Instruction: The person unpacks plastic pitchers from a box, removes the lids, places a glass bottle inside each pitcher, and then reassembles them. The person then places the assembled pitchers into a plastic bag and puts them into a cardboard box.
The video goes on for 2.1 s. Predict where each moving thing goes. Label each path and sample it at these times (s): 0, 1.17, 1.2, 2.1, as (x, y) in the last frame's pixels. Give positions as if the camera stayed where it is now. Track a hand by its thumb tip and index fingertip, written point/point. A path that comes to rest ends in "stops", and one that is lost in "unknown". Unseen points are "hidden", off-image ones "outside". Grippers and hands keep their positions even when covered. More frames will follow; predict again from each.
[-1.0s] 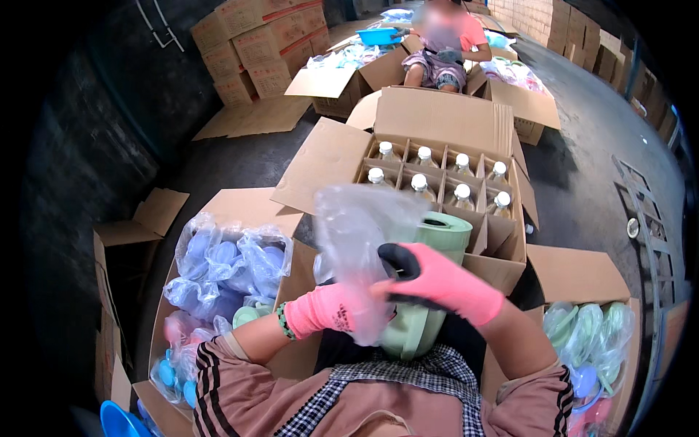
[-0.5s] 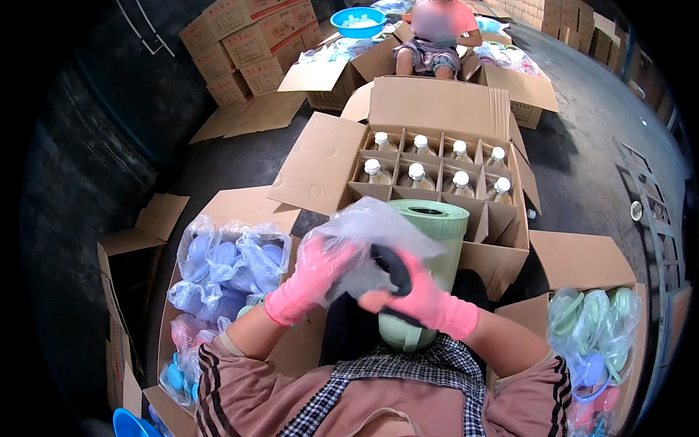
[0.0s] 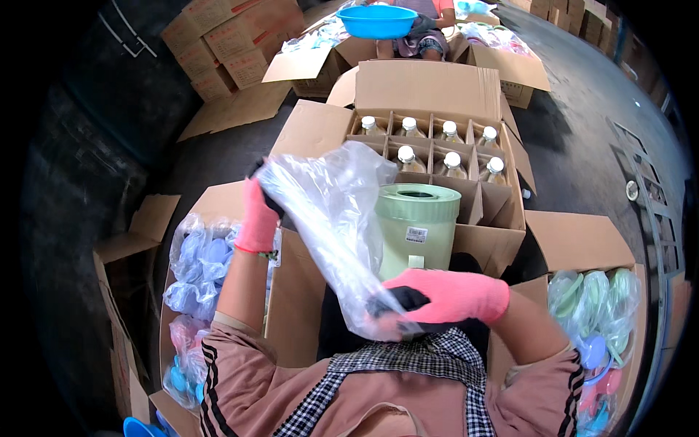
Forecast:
clear plastic bag: (333, 229) (415, 215) (414, 216) (272, 238)
light green plastic pitcher: (415, 249) (424, 258) (422, 253) (310, 283)
left hand: (272, 161)/(276, 158) (379, 336)/(388, 322) (386, 333)/(398, 315) (257, 281)/(266, 274)
right hand: (390, 341)/(372, 310) (424, 334)/(425, 312) (420, 334)/(423, 312) (421, 337)/(408, 310)

